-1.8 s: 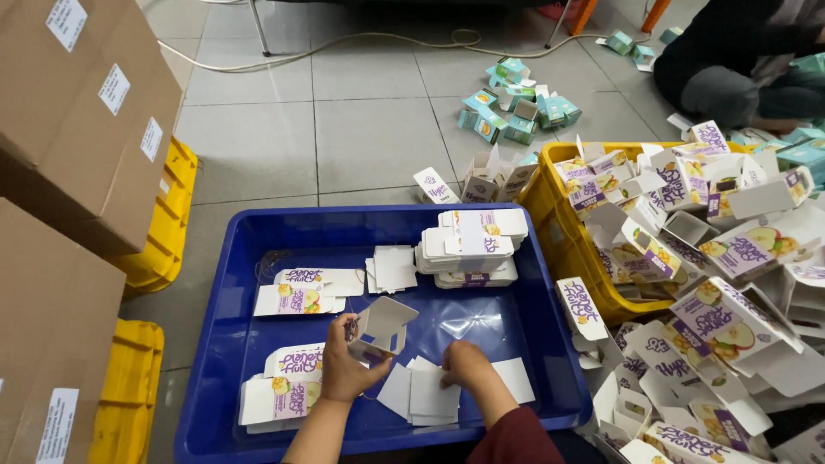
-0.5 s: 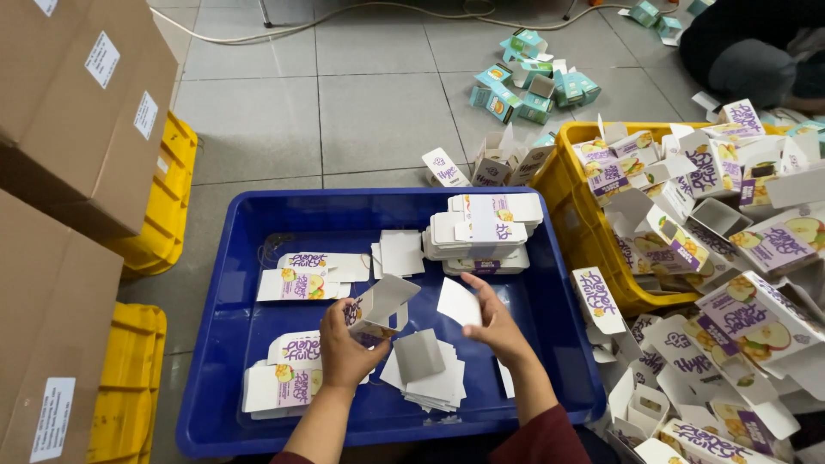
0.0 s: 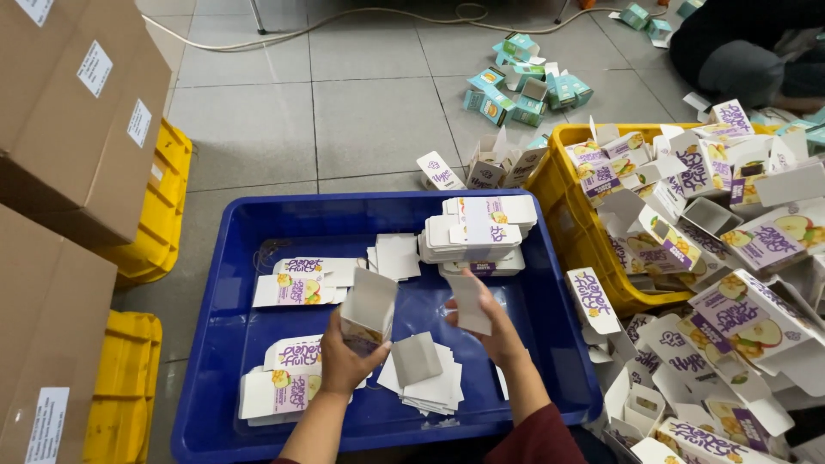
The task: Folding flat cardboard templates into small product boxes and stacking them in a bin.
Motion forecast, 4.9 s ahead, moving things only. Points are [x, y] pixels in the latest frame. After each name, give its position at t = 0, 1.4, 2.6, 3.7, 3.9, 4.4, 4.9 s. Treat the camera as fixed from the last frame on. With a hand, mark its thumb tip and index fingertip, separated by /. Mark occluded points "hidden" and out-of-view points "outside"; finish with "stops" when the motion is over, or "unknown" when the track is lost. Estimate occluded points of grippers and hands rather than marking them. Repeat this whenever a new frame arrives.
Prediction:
white and purple fruit-print box: [366, 313] [413, 288] [400, 318] [398, 357] stops
left hand: [385, 344]/[357, 305] [395, 339]/[325, 296] [415, 357]/[372, 296] [408, 354]/[398, 324] [408, 352]/[394, 318] [400, 347]/[386, 317] [400, 345]/[393, 317]
right hand: [474, 304]/[459, 275] [442, 315]/[437, 303] [405, 340]/[429, 290] [423, 325]/[418, 316] [416, 334]/[414, 316] [414, 336]/[408, 323] [408, 343]/[402, 331]

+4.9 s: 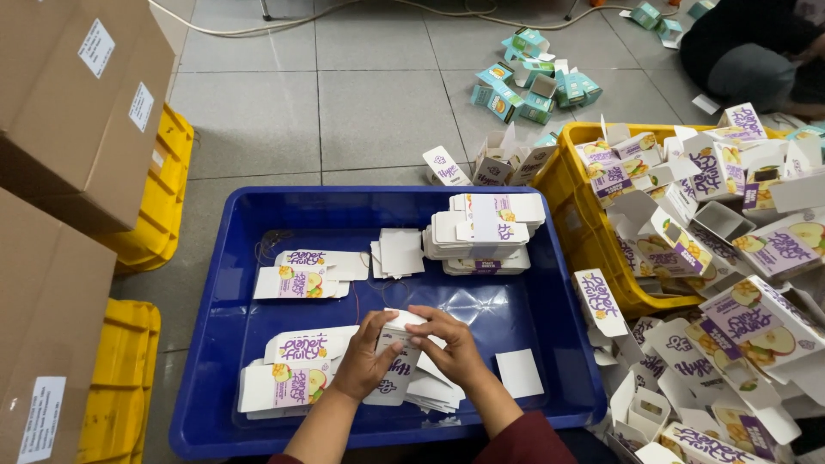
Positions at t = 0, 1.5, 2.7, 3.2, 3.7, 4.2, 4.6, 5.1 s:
white and purple fruit-print box: [396, 356] [391, 319] [387, 319] [374, 309] [367, 304] [373, 308] [395, 323] [395, 321]
white cardboard insert: hidden hidden [422, 394] [425, 376] [429, 331] [432, 320] [434, 327] [435, 314]
left hand: [403, 345]/[397, 316] [415, 361]/[356, 294] [406, 348]/[371, 302] [400, 334]/[357, 300] [394, 326]/[347, 296] [397, 334]/[354, 298] [412, 360]/[384, 307] [400, 355]/[377, 307]
right hand: [412, 343]/[406, 331] [412, 361]/[416, 309] [433, 396]/[428, 367] [437, 371]/[435, 359] [440, 337]/[436, 299] [435, 325]/[438, 313] [439, 318]/[431, 310] [439, 319]/[429, 323]

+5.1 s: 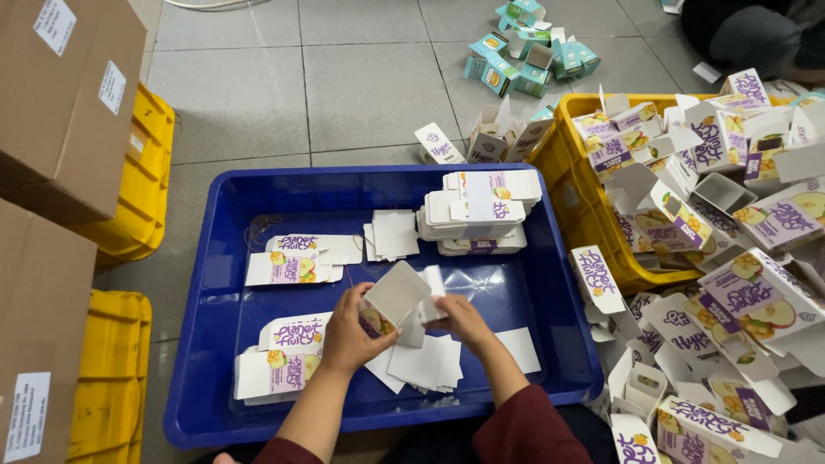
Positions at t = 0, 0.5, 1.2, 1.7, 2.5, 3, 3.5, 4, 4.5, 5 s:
white and purple fruit-print box: [391, 302] [387, 303] [391, 324] [397, 355] [391, 347] [392, 345] [393, 347] [396, 349] stops
white cardboard insert: [432, 294] [414, 305] [405, 328] hidden hidden hidden hidden hidden hidden hidden
left hand: [396, 335]/[373, 287] [384, 324]/[368, 283] [390, 335]/[367, 299] [393, 360]/[365, 323] [393, 357]/[358, 317] [393, 357]/[355, 317] [393, 357]/[358, 320] [390, 358]/[357, 322] [397, 363]/[361, 328] [407, 387]/[363, 317]
right hand: [436, 298]/[425, 303] [423, 321]/[419, 304] [420, 343]/[416, 328] [403, 383]/[402, 374] [399, 393]/[385, 367] [398, 394]/[385, 369] [398, 390]/[382, 364] [393, 385]/[380, 365] [402, 379]/[390, 366] [425, 375]/[418, 373]

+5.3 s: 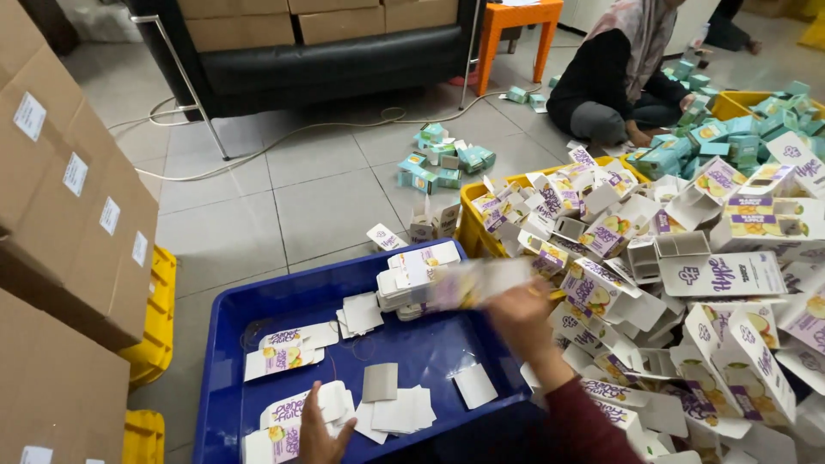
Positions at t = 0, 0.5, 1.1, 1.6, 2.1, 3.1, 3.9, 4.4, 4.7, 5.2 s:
white and purple fruit-print box: [477, 284] [583, 235] [571, 234] stops
white and purple fruit-print box: [284, 429] [284, 429] [291, 412] [334, 390] [322, 384] [322, 393] [319, 409] stops
left hand: [356, 417]/[318, 385] [319, 429]/[292, 398] [296, 461]/[277, 399] [344, 424]/[322, 394] [344, 410]/[337, 390] [347, 426]/[327, 377] [353, 444]/[358, 417] [357, 457]/[335, 404] [360, 453]/[344, 401] [353, 453]/[350, 406]
right hand: [488, 296]/[493, 300] [578, 244]/[592, 249] [421, 343]/[414, 317] [376, 395]/[374, 393] [364, 415]/[351, 401] [360, 437]/[364, 371] [387, 418]/[388, 359] [386, 424]/[374, 420] [385, 418]/[373, 411] [381, 423]/[369, 417]

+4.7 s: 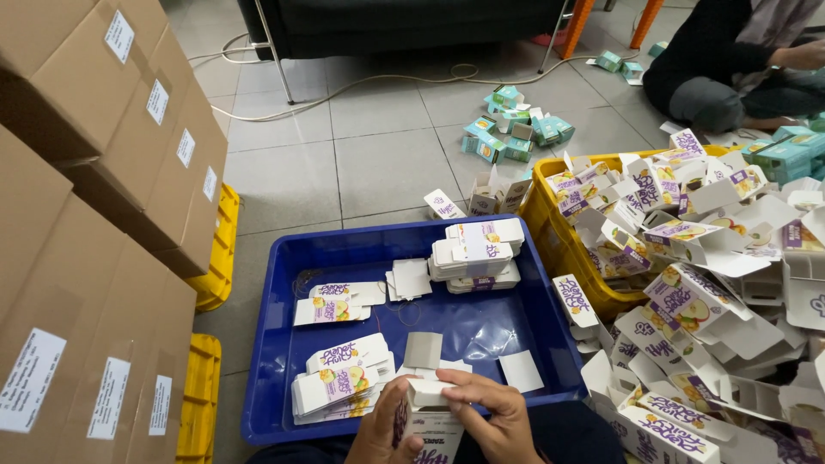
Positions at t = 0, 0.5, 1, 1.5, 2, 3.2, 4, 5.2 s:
white and purple fruit-print box: [429, 423] [429, 423] [427, 422] [427, 421] [417, 425] [330, 371] [338, 373] [394, 405]
white cardboard insert: [521, 371] [521, 371] [521, 371] [521, 371] [521, 371] [516, 378] [487, 351] hidden
left hand: [424, 437]/[412, 381] [415, 433]/[415, 384] [415, 427]/[417, 381] [418, 420]/[419, 399] [392, 397]/[396, 379] [350, 396]/[326, 384] [356, 400]/[331, 380] [360, 420]/[349, 373]
right hand: [452, 406]/[442, 398] [450, 412]/[439, 404] [436, 420]/[432, 392] [435, 408]/[430, 402] [426, 399]/[420, 373] [494, 382]/[511, 366] [487, 365]/[497, 331] [421, 421]/[415, 401]

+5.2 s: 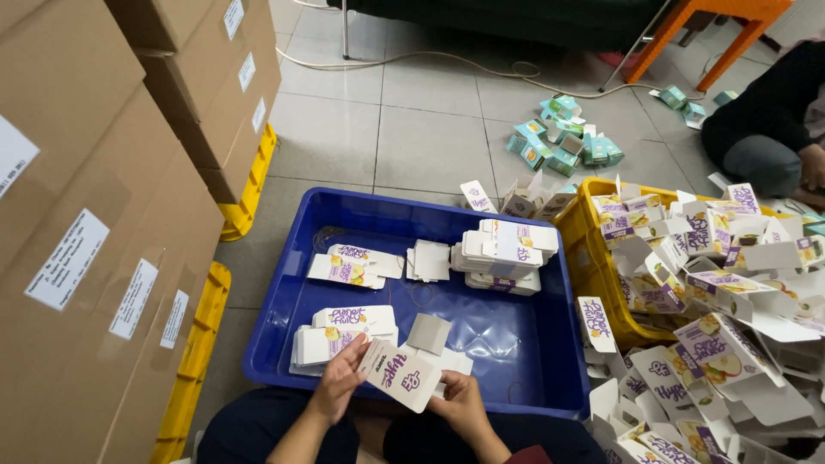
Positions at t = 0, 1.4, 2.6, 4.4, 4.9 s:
white and purple fruit-print box: [401, 375] [403, 399] [400, 396] hidden hidden
flat fruit-print box template: [342, 333] [342, 333] [342, 333] [350, 331] [359, 324]
left hand: [368, 380]/[362, 333] [389, 401]/[387, 367] [386, 394]/[385, 369] [333, 370]/[338, 321] [348, 342]/[347, 318]
right hand: [423, 398]/[421, 377] [424, 427]/[427, 402] [419, 409]/[429, 409] unknown

